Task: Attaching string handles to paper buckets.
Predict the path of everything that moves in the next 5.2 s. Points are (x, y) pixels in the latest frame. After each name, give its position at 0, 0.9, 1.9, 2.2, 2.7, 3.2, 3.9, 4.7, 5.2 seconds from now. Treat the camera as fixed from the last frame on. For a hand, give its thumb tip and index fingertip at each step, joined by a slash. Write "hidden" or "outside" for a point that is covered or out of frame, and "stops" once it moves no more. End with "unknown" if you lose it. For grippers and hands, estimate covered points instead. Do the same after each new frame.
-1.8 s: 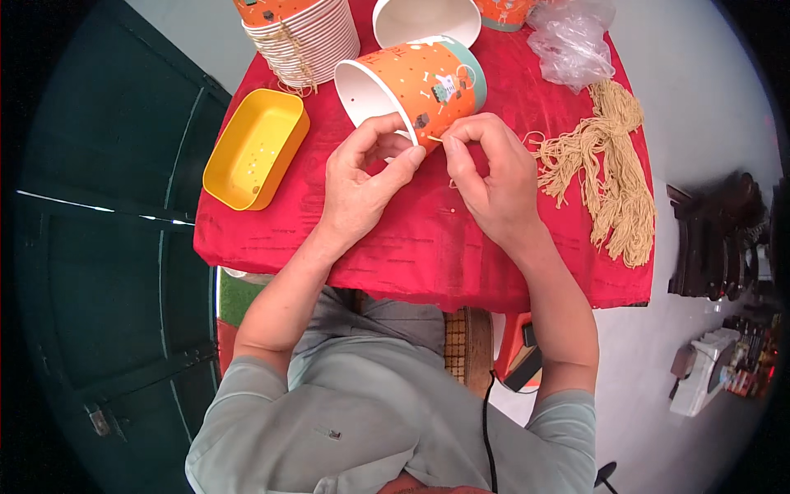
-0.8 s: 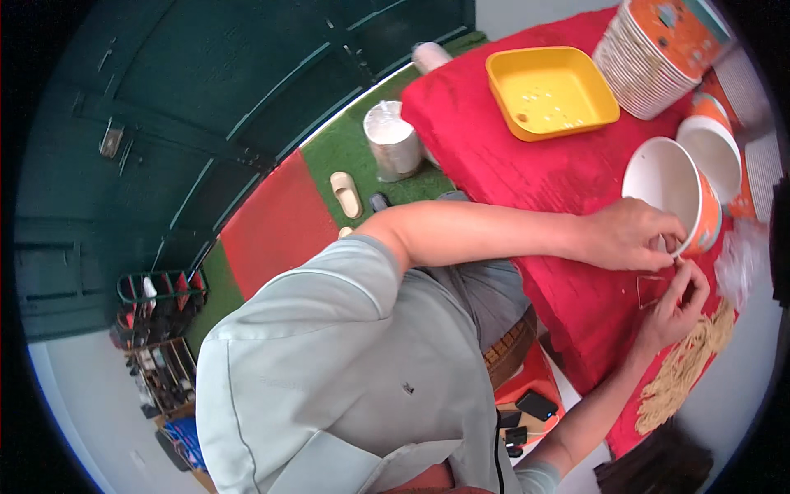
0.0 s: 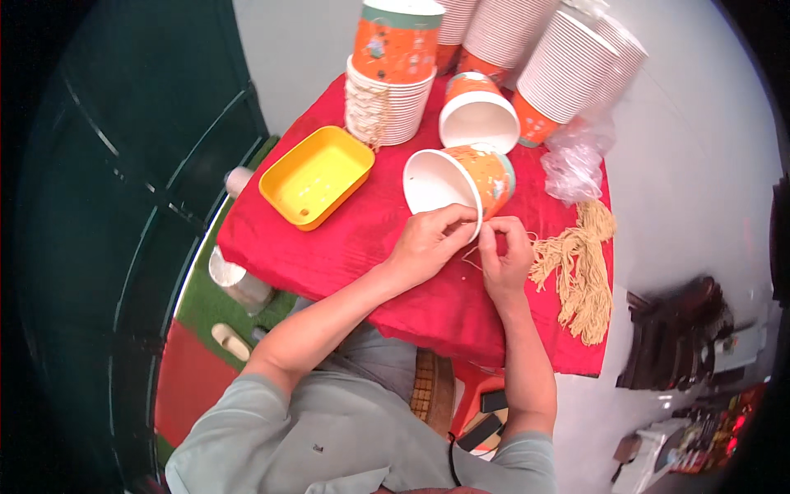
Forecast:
orange paper bucket: (459, 185) (461, 187) (468, 182) (471, 180) stops
tan string: (470, 253) (463, 224) (454, 224) (470, 218) (483, 215) (481, 218) (473, 226) (468, 226) (465, 225)
left hand: (470, 228)/(475, 219) (449, 217)/(448, 215) (455, 233)/(462, 213) (465, 225)/(468, 213) (469, 217)/(479, 208) (466, 212)/(473, 204) (467, 221)/(476, 209) (463, 222)/(473, 211) (459, 223)/(460, 215)
right hand: (484, 228)/(490, 229) (472, 231)/(470, 223) (465, 235)/(469, 227) (478, 226)/(482, 222) (491, 219)/(493, 211) (483, 233)/(488, 227) (485, 228)/(497, 207) (481, 228)/(484, 221) (477, 225)/(475, 224)

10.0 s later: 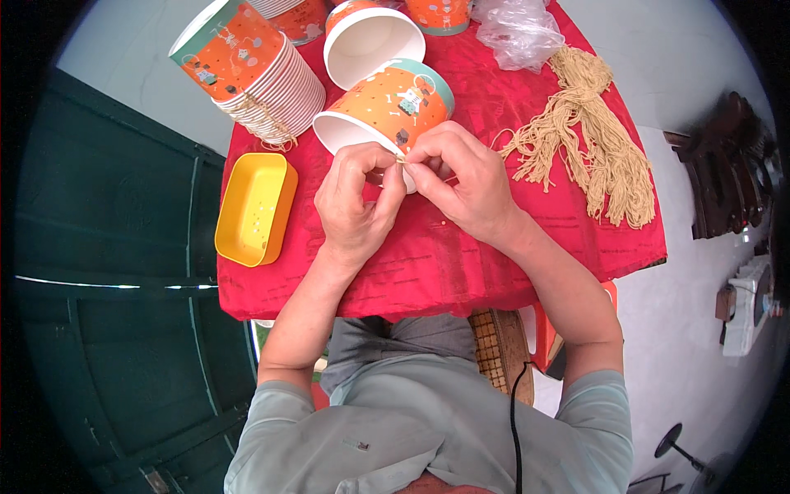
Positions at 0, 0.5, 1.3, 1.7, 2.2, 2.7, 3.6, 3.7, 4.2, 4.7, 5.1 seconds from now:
orange paper bucket: (385, 110) (388, 110) (379, 119) (375, 122) (376, 126) (374, 125) (372, 128) (374, 127) (375, 125) (386, 126) (385, 128)
tan string: (401, 159) (398, 158) (418, 163) (421, 168) (422, 159) (425, 157) (419, 147) (420, 147) (423, 148) (421, 153) (415, 154)
left hand: (395, 165)/(386, 159) (394, 163)/(383, 159) (406, 172)/(398, 166) (411, 172)/(403, 164) (410, 172)/(404, 165) (418, 170)/(408, 166) (386, 161)/(397, 172) (385, 160)/(396, 171) (413, 164)/(412, 156) (406, 162)/(409, 164) (397, 155)/(407, 163)
right hand: (412, 167)/(419, 158) (408, 173)/(413, 161) (438, 139)/(430, 152) (425, 158)/(424, 155) (429, 154)/(427, 152) (433, 150)/(429, 145) (440, 144)/(441, 135) (442, 141)/(441, 133) (437, 146)/(437, 137) (431, 152)/(435, 143) (427, 157)/(431, 149)

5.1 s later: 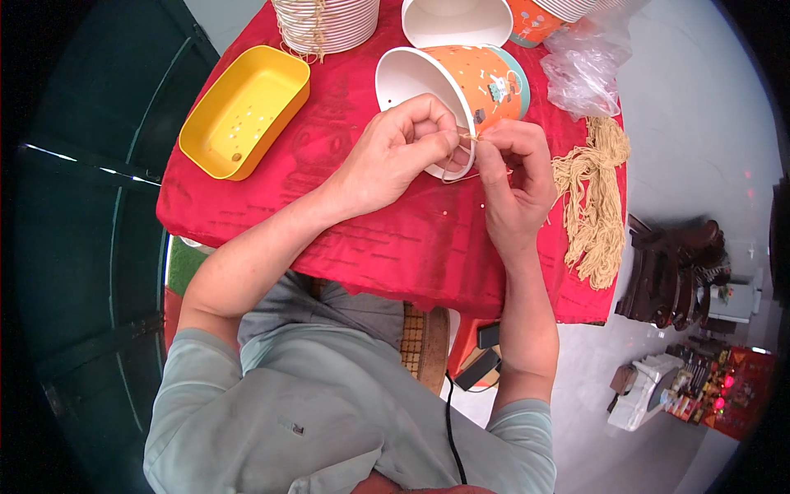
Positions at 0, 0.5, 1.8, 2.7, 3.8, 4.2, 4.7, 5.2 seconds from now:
orange paper bucket: (453, 96) (440, 90) (423, 135) (425, 110) (417, 113) (413, 116) (404, 112) (402, 111)
tan string: (468, 138) (459, 131) (450, 155) (442, 159) (395, 156) (409, 91) (427, 158) (436, 176)
left hand: (452, 129)/(453, 141) (433, 136)/(423, 136) (453, 136)/(461, 127) (440, 171)/(417, 156) (312, 182)/(324, 187) outside (426, 174)/(411, 167) (425, 178)/(410, 177)
right hand: (478, 147)/(486, 142) (475, 139)/(482, 136) (443, 173)/(463, 172) (435, 174)/(455, 171) (426, 178)/(444, 177) (430, 179)/(447, 176) (427, 183)/(444, 181) (446, 172)/(462, 171)

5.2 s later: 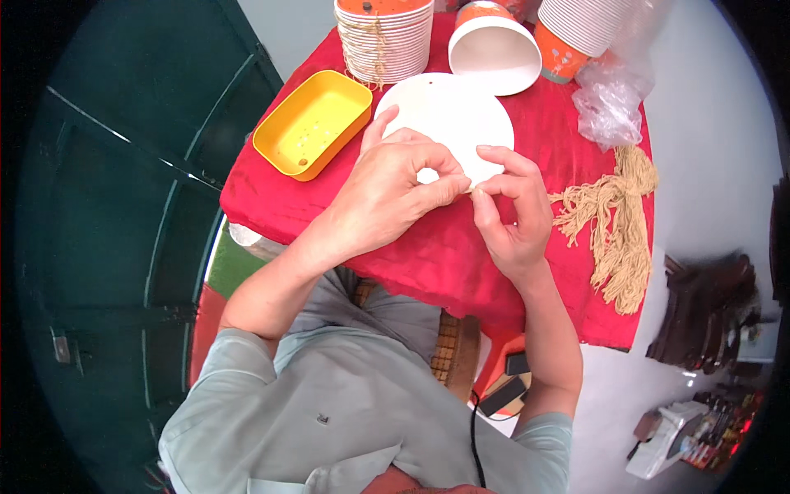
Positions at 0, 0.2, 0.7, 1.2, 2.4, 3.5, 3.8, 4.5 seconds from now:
orange paper bucket: (444, 133) (443, 130) (472, 120) (483, 114) (477, 111) (480, 114) stops
tan string: (470, 188) (469, 174) (485, 132) (477, 103) (497, 111) (497, 114) (496, 113) (504, 113)
left hand: (461, 189)/(449, 189) (464, 187)/(459, 184) (489, 172)/(488, 170) (487, 174)/(496, 166) (488, 166)/(486, 162) stops
right hand: (479, 185)/(491, 183) (470, 196)/(479, 187) (506, 172)/(513, 163) (498, 176)/(505, 163) (511, 169)/(519, 162) (506, 169)/(511, 162) (503, 168)/(511, 155) (508, 174)/(511, 174)

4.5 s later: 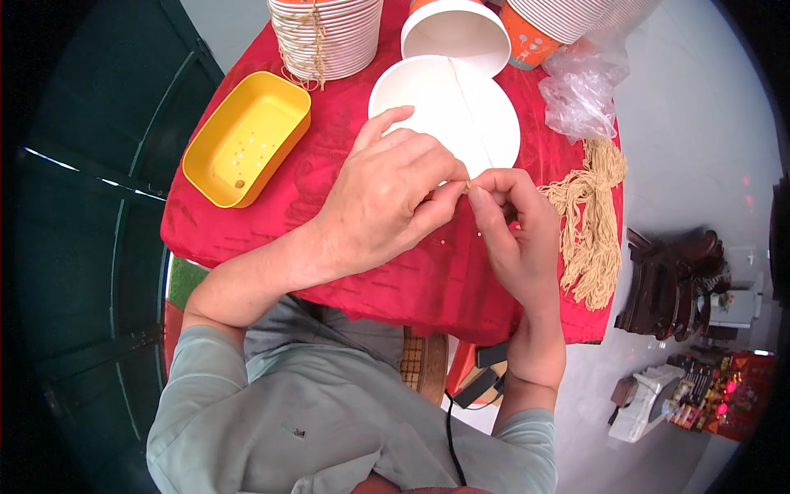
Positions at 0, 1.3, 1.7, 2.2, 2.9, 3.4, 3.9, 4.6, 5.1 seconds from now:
orange paper bucket: (444, 121) (441, 122) (447, 126) (448, 127) (459, 134) (456, 164) (457, 169) (429, 158) (489, 166)
tan string: (470, 119) (472, 171) (484, 187) (485, 183) (503, 193) (505, 153) (494, 141) (507, 151) (486, 146)
left hand: (449, 187)/(452, 180) (448, 181)/(458, 170) (443, 186)/(446, 185) (441, 201)/(454, 188) (449, 202)/(449, 199) (427, 204)/(409, 200) (413, 197)/(400, 194) (482, 128)/(483, 107) (458, 116)/(463, 108)
right hand: (474, 189)/(477, 188) (478, 181)/(469, 177) (522, 162)/(527, 141) (523, 164)/(525, 142) (551, 185)/(557, 151) (563, 145)/(564, 126) (547, 144)/(549, 139) (551, 131)/(555, 121) (567, 135)/(581, 114)

